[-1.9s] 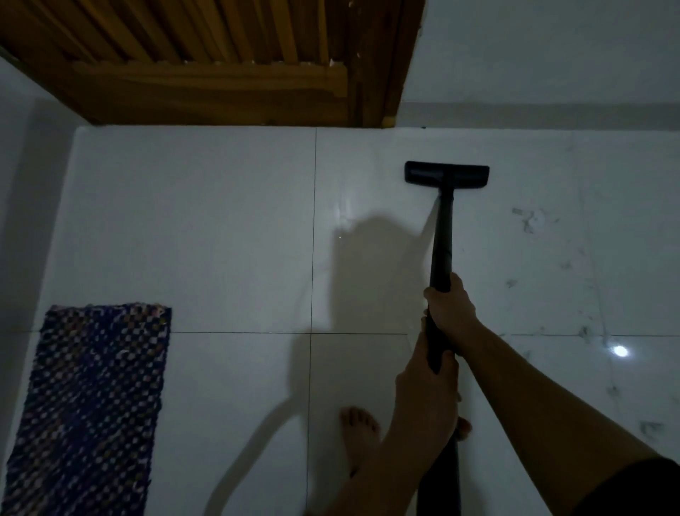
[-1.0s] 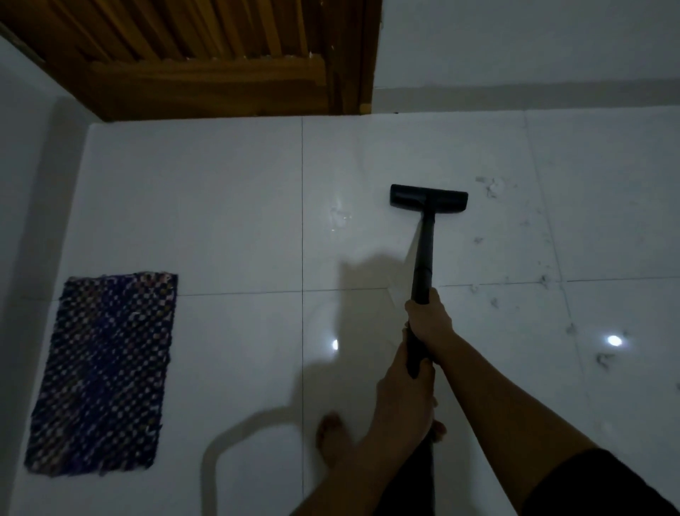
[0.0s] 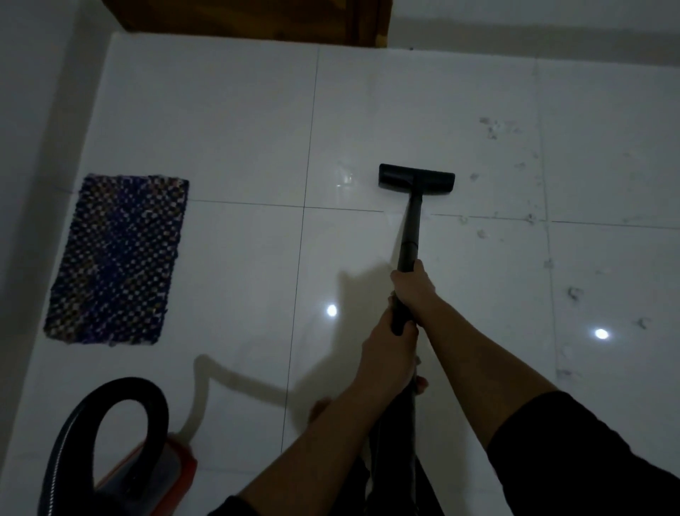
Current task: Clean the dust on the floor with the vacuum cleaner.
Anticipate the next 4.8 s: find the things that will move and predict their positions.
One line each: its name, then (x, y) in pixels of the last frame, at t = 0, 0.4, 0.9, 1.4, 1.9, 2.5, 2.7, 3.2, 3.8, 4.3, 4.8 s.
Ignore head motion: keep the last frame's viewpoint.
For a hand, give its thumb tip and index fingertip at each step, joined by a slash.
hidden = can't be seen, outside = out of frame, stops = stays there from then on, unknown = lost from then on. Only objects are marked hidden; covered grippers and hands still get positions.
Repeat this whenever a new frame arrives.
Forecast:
black vacuum wand with hose and floor nozzle: (407, 261) (416, 311) (417, 376) (424, 430) outside outside outside (460, 484) (524, 380) (516, 264) (510, 198)
left hand: (410, 316)/(415, 312) (425, 385)/(429, 370) (426, 477)/(435, 466) outside outside outside outside outside (550, 474)/(559, 466) (521, 317)/(514, 302) (519, 242)/(516, 232)
right hand: (395, 275)/(410, 258) (401, 325)/(416, 301) (395, 383)/(415, 357) (404, 434)/(420, 401) outside/(408, 486) outside outside (433, 481)/(447, 448) (489, 395)/(506, 364) (488, 285)/(509, 265) (485, 221)/(506, 207)

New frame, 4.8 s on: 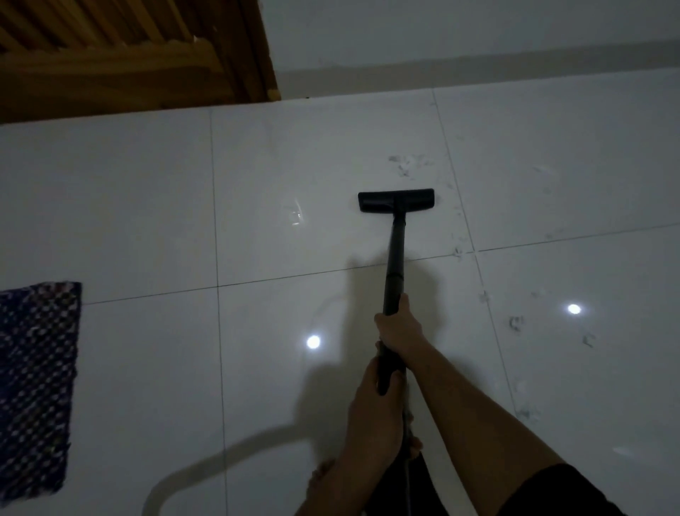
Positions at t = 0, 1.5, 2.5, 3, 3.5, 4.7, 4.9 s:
black vacuum wand with hose and floor nozzle: (393, 293) (418, 153) (455, 144) (477, 161) (493, 170) (485, 307) (495, 324)
left hand: (397, 367)/(397, 345) (424, 189)/(420, 184) (464, 173)/(465, 172) (489, 193)/(487, 192) (508, 207)/(511, 205) (510, 378)/(510, 368) (522, 399)/(520, 390)
right hand: (377, 316)/(402, 287) (406, 173)/(424, 157) (439, 166)/(456, 150) (460, 184)/(475, 167) (475, 194)/(490, 179) (464, 321)/(480, 299) (472, 338)/(483, 316)

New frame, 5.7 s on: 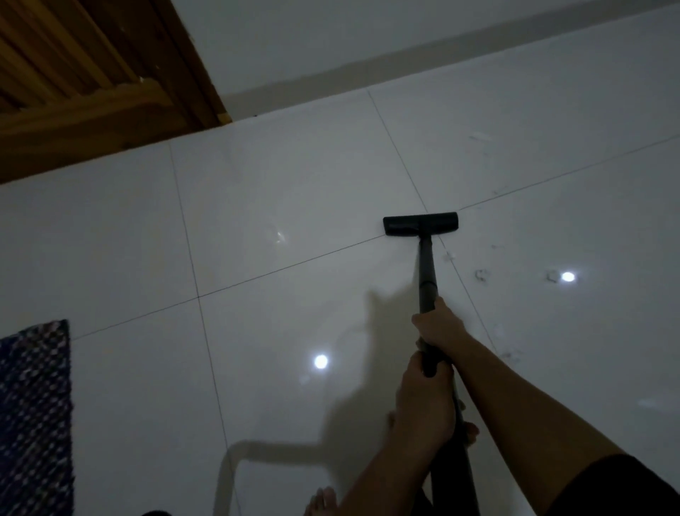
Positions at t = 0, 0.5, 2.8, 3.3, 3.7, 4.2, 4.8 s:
black vacuum wand with hose and floor nozzle: (428, 296) (428, 338) outside outside outside outside (654, 432)
left hand: (446, 352)/(455, 355) (438, 405)/(450, 410) outside outside outside outside outside
right hand: (416, 319)/(431, 298) (417, 356)/(427, 340) outside outside outside outside (611, 448)/(620, 409)

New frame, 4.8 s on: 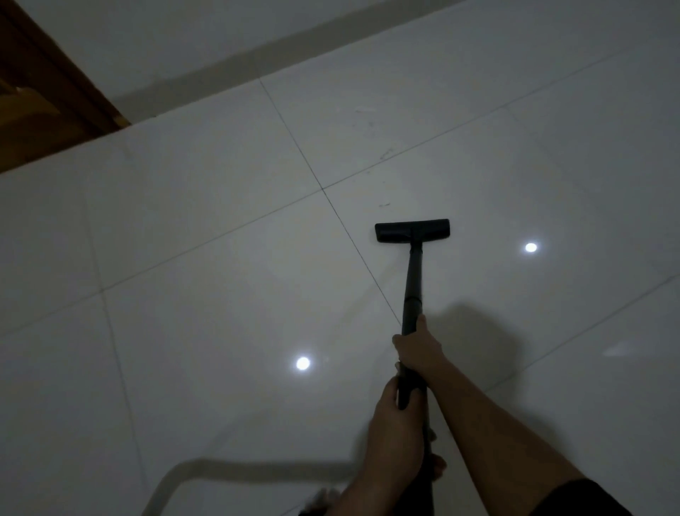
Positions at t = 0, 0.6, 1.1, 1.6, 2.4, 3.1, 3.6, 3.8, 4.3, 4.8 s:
black vacuum wand with hose and floor nozzle: (411, 314) (369, 204) (372, 156) (411, 113) (436, 93) (376, 145) (356, 124) (343, 122) (344, 134) (312, 170)
left hand: (417, 380)/(422, 366) (365, 242)/(363, 240) (373, 182)/(374, 184) (416, 129)/(411, 134) (442, 108)/(437, 115) (383, 167)/(379, 168) (365, 137)/(364, 140) (352, 134)/(353, 136) (351, 151)/(347, 149) (321, 193)/(308, 183)
right hand: (396, 340)/(419, 310) (359, 232)/(381, 211) (367, 181)/(385, 164) (405, 138)/(421, 123) (428, 116)/(444, 102) (371, 170)/(386, 155) (353, 150)/(367, 133) (342, 149)/(356, 131) (342, 159)/(348, 155) (313, 196)/(318, 190)

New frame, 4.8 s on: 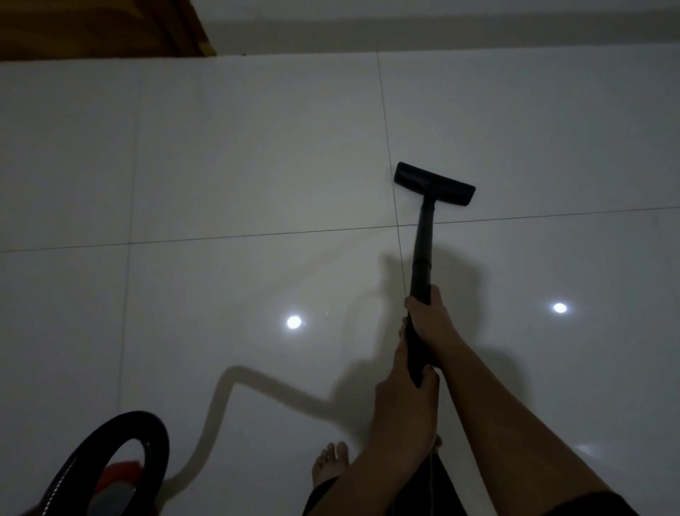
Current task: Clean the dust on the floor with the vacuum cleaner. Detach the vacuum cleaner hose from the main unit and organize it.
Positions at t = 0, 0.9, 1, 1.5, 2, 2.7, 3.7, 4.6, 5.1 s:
black vacuum wand with hose and floor nozzle: (421, 282) (437, 217) (437, 218) (375, 270) (325, 239) (220, 273) outside outside outside
red and gray vacuum cleaner main unit: (115, 492) (115, 492) (115, 492) (115, 492) (115, 492) (115, 492) (115, 492) (115, 492) (92, 515)
left hand: (431, 358)/(414, 318) (448, 263)/(439, 258) (462, 277)/(445, 257) (380, 325)/(373, 278) (318, 268)/(317, 236) (197, 288)/(174, 270) outside outside outside
right hand: (404, 302)/(411, 287) (416, 241)/(434, 220) (414, 242)/(432, 222) (370, 249)/(389, 236) (330, 216)/(353, 204) (234, 274)/(227, 244) outside outside outside

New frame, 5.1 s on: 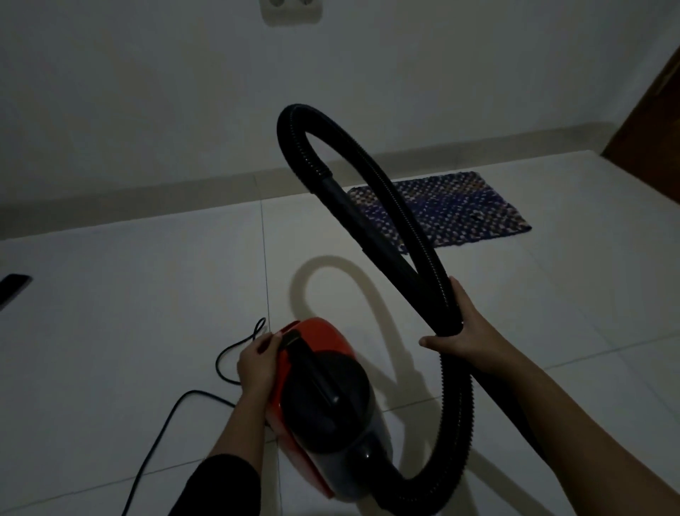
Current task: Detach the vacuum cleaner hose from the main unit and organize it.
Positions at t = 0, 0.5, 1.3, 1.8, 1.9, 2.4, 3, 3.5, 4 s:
black vacuum wand with hose and floor nozzle: (398, 271) (393, 267) (418, 255) (464, 235) (485, 224) outside outside outside (515, 18)
red and gray vacuum cleaner main unit: (324, 402) (332, 403) (328, 401) (342, 393) (349, 405) (421, 342) (397, 205) (408, 204) (412, 213)
left hand: (281, 337)/(279, 338) (291, 332)/(280, 338) (320, 350)/(321, 340) (414, 389)/(386, 352) (439, 391)/(403, 364) (522, 159)/(472, 194) (439, 117)/(422, 120) (434, 133)/(426, 127) (449, 142)/(440, 138)
right hand: (420, 338)/(441, 270) (414, 326)/(425, 280) (428, 315)/(444, 253) (472, 283)/(485, 224) (497, 272)/(514, 209) outside outside (475, 14)/outside (507, 35)/(523, 16)

